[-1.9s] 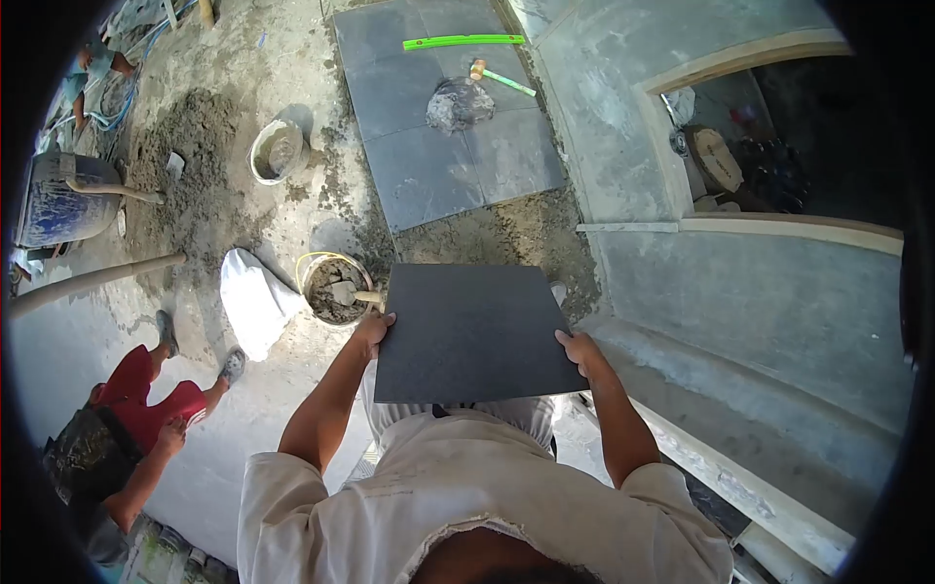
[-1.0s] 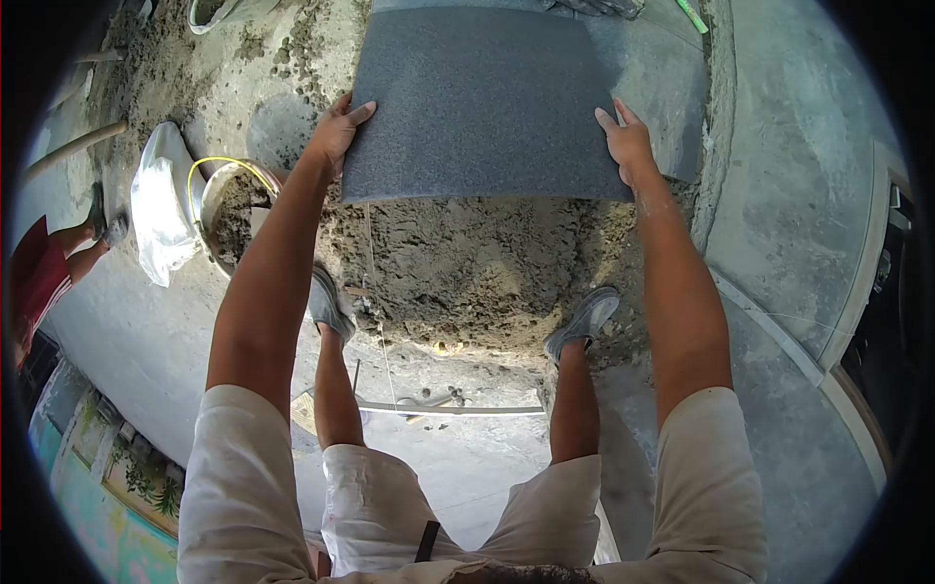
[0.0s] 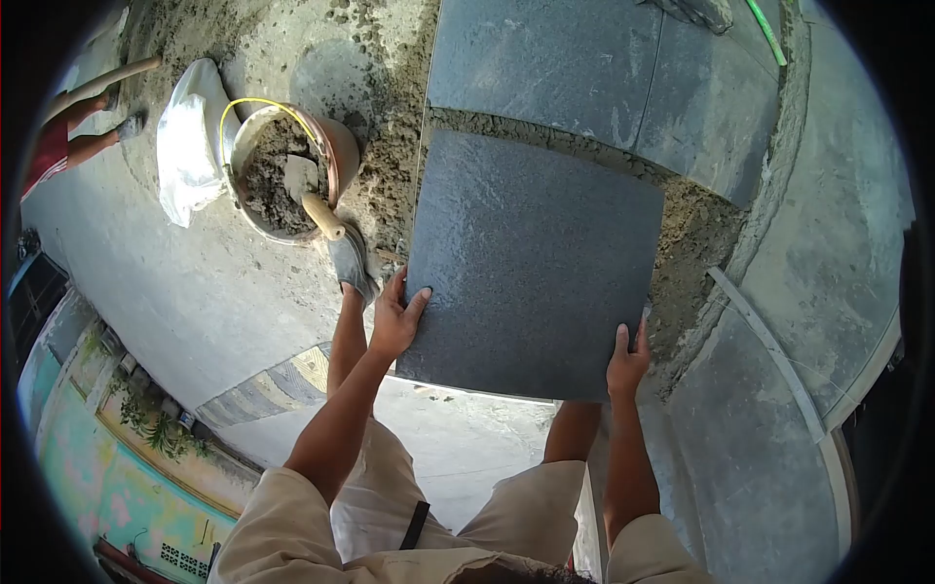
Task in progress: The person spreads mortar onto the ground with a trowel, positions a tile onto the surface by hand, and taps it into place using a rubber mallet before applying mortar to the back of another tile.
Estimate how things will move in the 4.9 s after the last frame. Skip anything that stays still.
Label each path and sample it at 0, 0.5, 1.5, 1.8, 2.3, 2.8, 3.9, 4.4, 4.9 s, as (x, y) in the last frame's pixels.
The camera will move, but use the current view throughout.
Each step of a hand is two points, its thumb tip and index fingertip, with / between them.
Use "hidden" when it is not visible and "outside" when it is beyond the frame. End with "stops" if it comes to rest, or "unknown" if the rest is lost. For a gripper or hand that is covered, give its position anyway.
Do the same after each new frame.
dark gray square tile: (532, 263) (513, 205) (525, 229) (525, 235) (524, 239) (527, 232) (513, 215) stops
left hand: (429, 291)/(412, 265) (417, 218)/(404, 202) (429, 251)/(411, 231) (428, 260)/(411, 238) (429, 263)/(418, 241) (426, 253)/(416, 238) (430, 239)/(416, 224) stops
right hand: (624, 325)/(640, 313) (619, 255)/(635, 246) (613, 287)/(629, 275) (610, 296)/(625, 283) (608, 295)/(624, 283) (598, 284)/(617, 273) (588, 266)/(604, 256) stops

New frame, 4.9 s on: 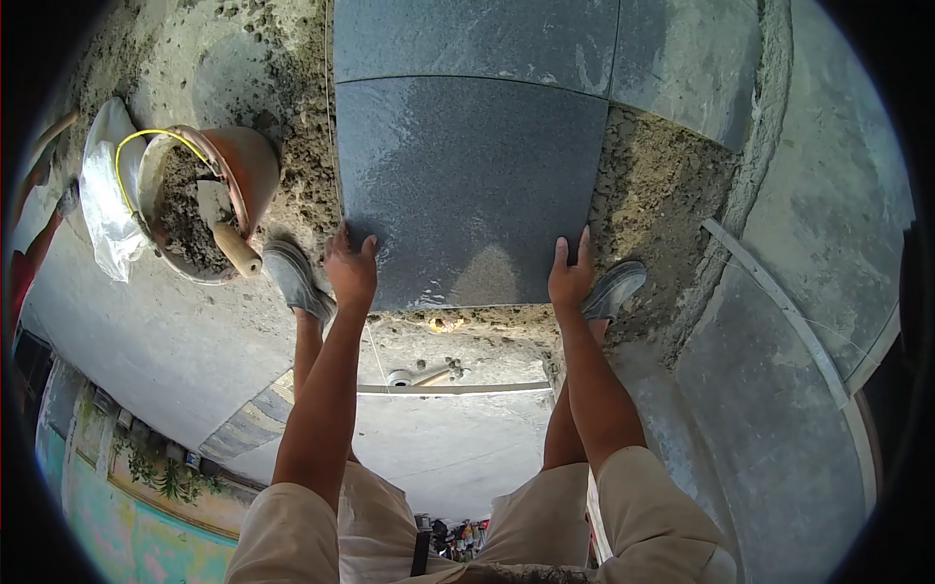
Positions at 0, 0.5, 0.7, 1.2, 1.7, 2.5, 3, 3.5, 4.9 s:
right hand: (563, 241)/(588, 227) (562, 251)/(585, 266) (559, 266)/(559, 287) (550, 265)/(556, 282) (546, 269)/(561, 288) (547, 268)/(559, 283) (547, 266)/(562, 286) (508, 225)/(586, 191) outside

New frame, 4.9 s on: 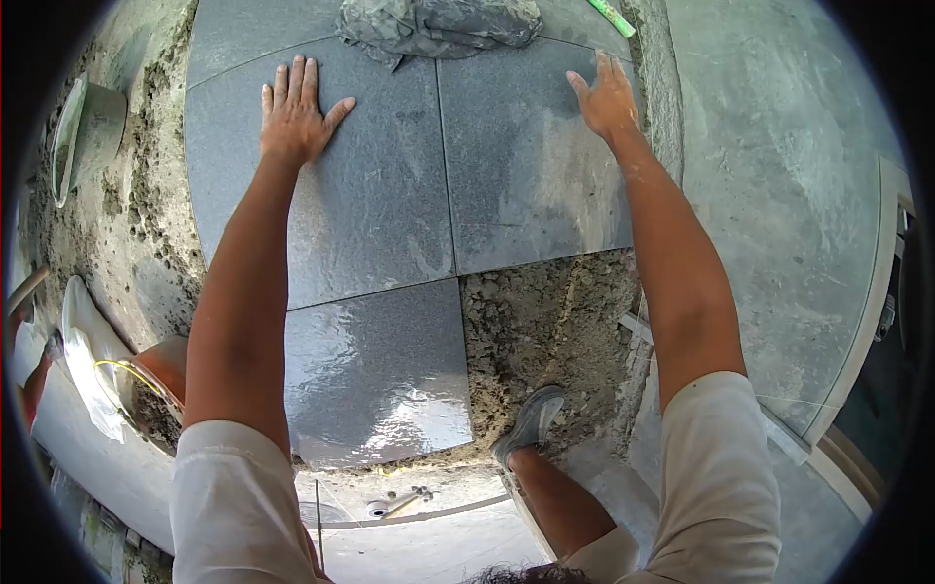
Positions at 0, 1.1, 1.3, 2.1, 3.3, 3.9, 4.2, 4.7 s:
rubber mallet with orange head and green handle: (602, 7) hidden hidden (352, 432) (362, 423) (434, 426) (427, 450) (413, 444)

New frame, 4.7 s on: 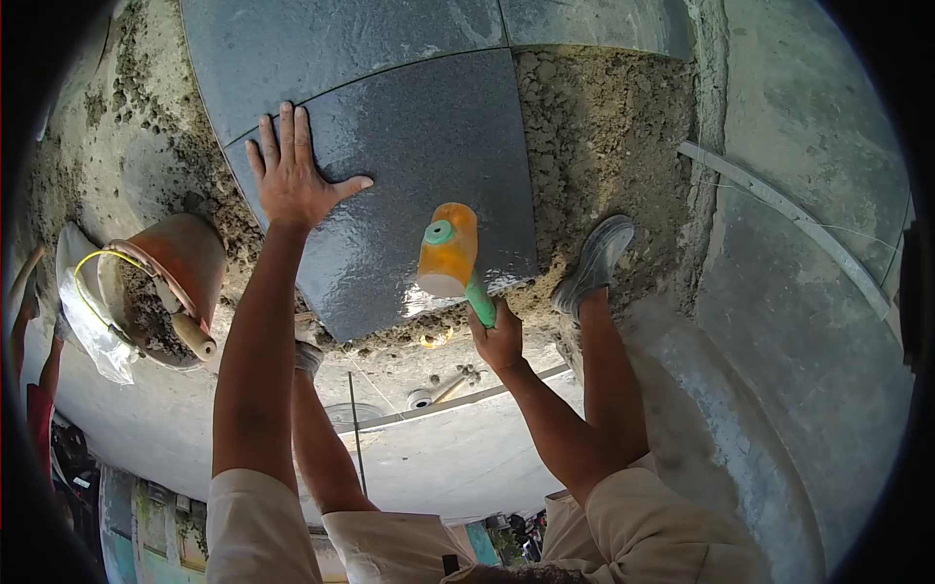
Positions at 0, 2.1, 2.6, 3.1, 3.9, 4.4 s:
rubber mallet with orange head and green handle: (465, 277) hidden (406, 338) (485, 287) (508, 229) (511, 200)

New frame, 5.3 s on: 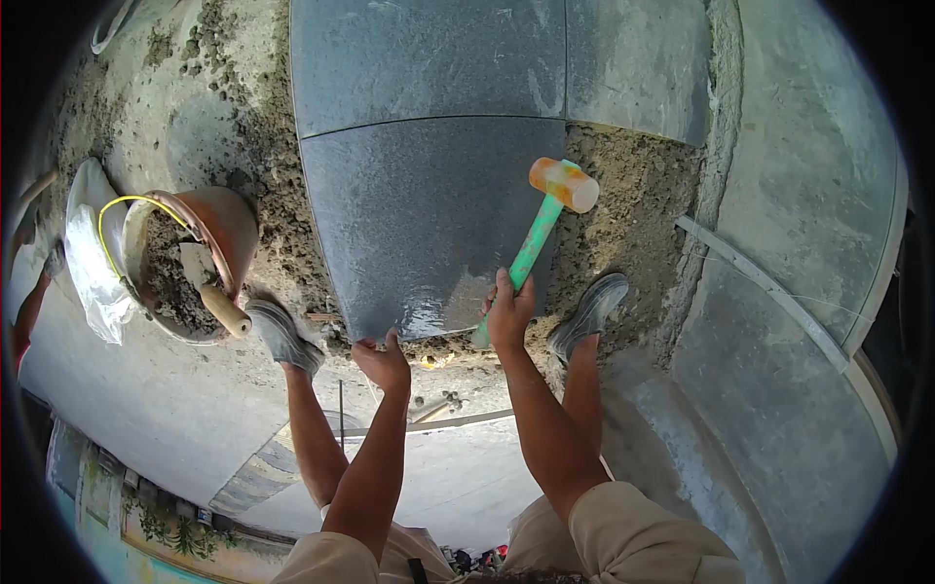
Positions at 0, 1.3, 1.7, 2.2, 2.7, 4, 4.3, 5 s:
rubber mallet with orange head and green handle: (544, 222) (518, 277) (516, 277) (491, 313) (509, 336) (601, 237) (594, 219) (579, 206)
left hand: (393, 330)/(375, 340) (425, 216)/(411, 125) (413, 222)/(403, 120) unknown
right hand: (502, 271)/(501, 277) (493, 323)/(503, 325) (495, 326)/(509, 323) (478, 346)/(491, 338) (514, 395)/(531, 383) (588, 282)/(579, 289) (581, 269)/(573, 276) (569, 254)/(562, 257)

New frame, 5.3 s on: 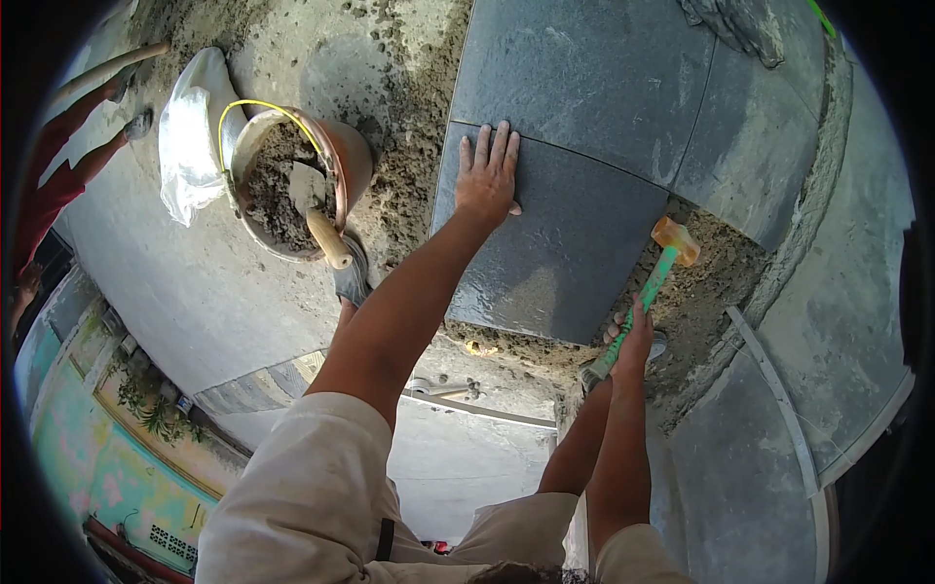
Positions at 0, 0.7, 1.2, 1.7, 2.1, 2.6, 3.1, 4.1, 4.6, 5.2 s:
rubber mallet with orange head and green handle: (660, 270) (671, 276) (665, 266) (600, 309) (570, 309) (557, 340) (540, 312) (481, 330) (501, 346) (516, 339)
right hand: (640, 302)/(636, 293) (652, 307)/(646, 298) (642, 303)/(636, 293) (560, 343)/(565, 335) (544, 350)/(556, 343) (522, 369)/(525, 371) (509, 346)/(515, 345) (493, 360)/(502, 351) (517, 370)/(528, 359) (540, 365)/(550, 352)

